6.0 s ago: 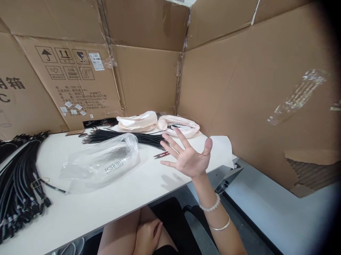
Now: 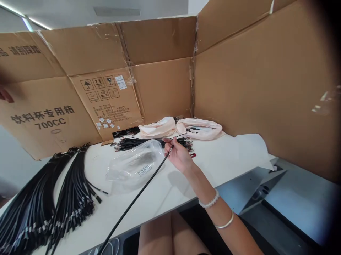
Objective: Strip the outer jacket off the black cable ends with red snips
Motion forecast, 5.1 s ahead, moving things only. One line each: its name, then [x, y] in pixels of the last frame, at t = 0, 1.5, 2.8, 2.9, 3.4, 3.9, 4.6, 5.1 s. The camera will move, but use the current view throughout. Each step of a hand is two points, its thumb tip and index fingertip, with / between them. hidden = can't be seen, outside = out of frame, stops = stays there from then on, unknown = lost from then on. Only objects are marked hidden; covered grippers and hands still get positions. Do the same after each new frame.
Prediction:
black cable: [136, 198] [123, 187] [124, 188] [126, 196] [127, 176] [120, 171] [121, 176] [122, 178]
right hand: [173, 134]/[164, 139] [201, 111]/[203, 111] [139, 117]/[129, 126] [139, 120]/[129, 135] [111, 156]/[104, 179] [122, 164]/[112, 153] [123, 160]/[124, 160] [129, 159]/[132, 162]

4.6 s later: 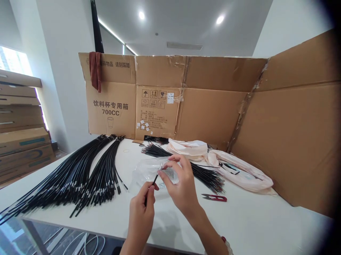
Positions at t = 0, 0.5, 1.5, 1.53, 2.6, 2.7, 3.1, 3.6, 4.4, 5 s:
black cable: [155, 181] [152, 183] [152, 184] [152, 184] [153, 194] [153, 195] [156, 197] [158, 205] [150, 197] [145, 206]
left hand: [154, 185]/[157, 190] [151, 186]/[155, 189] [149, 191]/[150, 185] [148, 191]/[149, 185] [150, 196]/[154, 204] [152, 197]/[155, 207] [151, 201]/[157, 207] [152, 204]/[157, 212] [141, 196]/[147, 196] [144, 205]/[148, 214]
right hand: [162, 167]/[164, 168] [171, 171]/[172, 174] [156, 180]/[159, 186] [156, 181]/[158, 187] [158, 187]/[158, 188] [159, 187]/[159, 189] [159, 185]/[161, 194] [160, 197]/[167, 196] [154, 200]/[158, 198] [155, 197]/[154, 201]

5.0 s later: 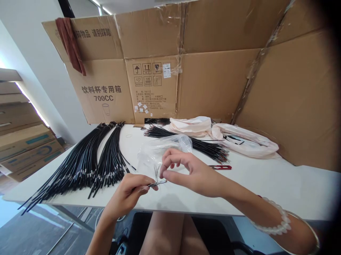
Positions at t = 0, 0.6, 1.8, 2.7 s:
black cable: [153, 185] [153, 175] [157, 195] [162, 209]
left hand: [151, 184]/[157, 191] [145, 178]/[153, 177] [158, 191]/[160, 204] [162, 204]/[160, 224]
right hand: [162, 176]/[161, 179] [157, 169]/[162, 172] [158, 198]/[161, 197] [162, 216]/[159, 207]

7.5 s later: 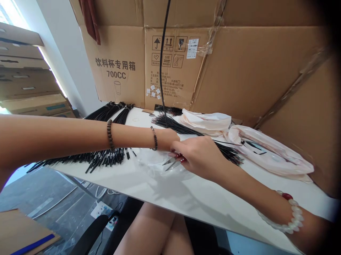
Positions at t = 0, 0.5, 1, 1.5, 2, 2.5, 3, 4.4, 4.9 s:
black cable: hidden hidden [127, 74] [135, 67] [141, 82] [148, 85] [148, 84] [149, 87] [150, 88]
red snips: [175, 161] [177, 163] [206, 138] [174, 138] [171, 145] [168, 144] stops
right hand: [182, 152]/[179, 154] [184, 158]/[177, 161] [196, 137]/[197, 137] [189, 138]/[185, 141] [182, 142]/[179, 145] [182, 140]/[179, 146] [181, 139]/[177, 145] [183, 140]/[180, 147] [180, 142]/[177, 148]

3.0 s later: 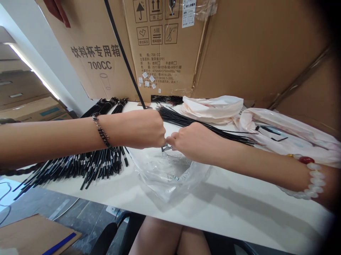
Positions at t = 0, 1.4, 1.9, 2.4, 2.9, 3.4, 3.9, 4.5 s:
black cable: [129, 73] [133, 76] [134, 78] [139, 78] [136, 78] [136, 80] [127, 81] [123, 82]
left hand: [148, 131]/[146, 140] [148, 132]/[146, 141] [150, 131]/[149, 139] [150, 133]/[145, 141] [150, 133]/[145, 140] [149, 136]/[144, 142] [153, 138]/[147, 142] [155, 139]/[148, 142]
right hand: [184, 140]/[180, 148] [187, 141]/[184, 149] [184, 144]/[180, 151] [187, 141]/[184, 149] [185, 143]/[183, 151] [187, 142]/[185, 150] [187, 141]/[184, 150] [191, 140]/[189, 150]

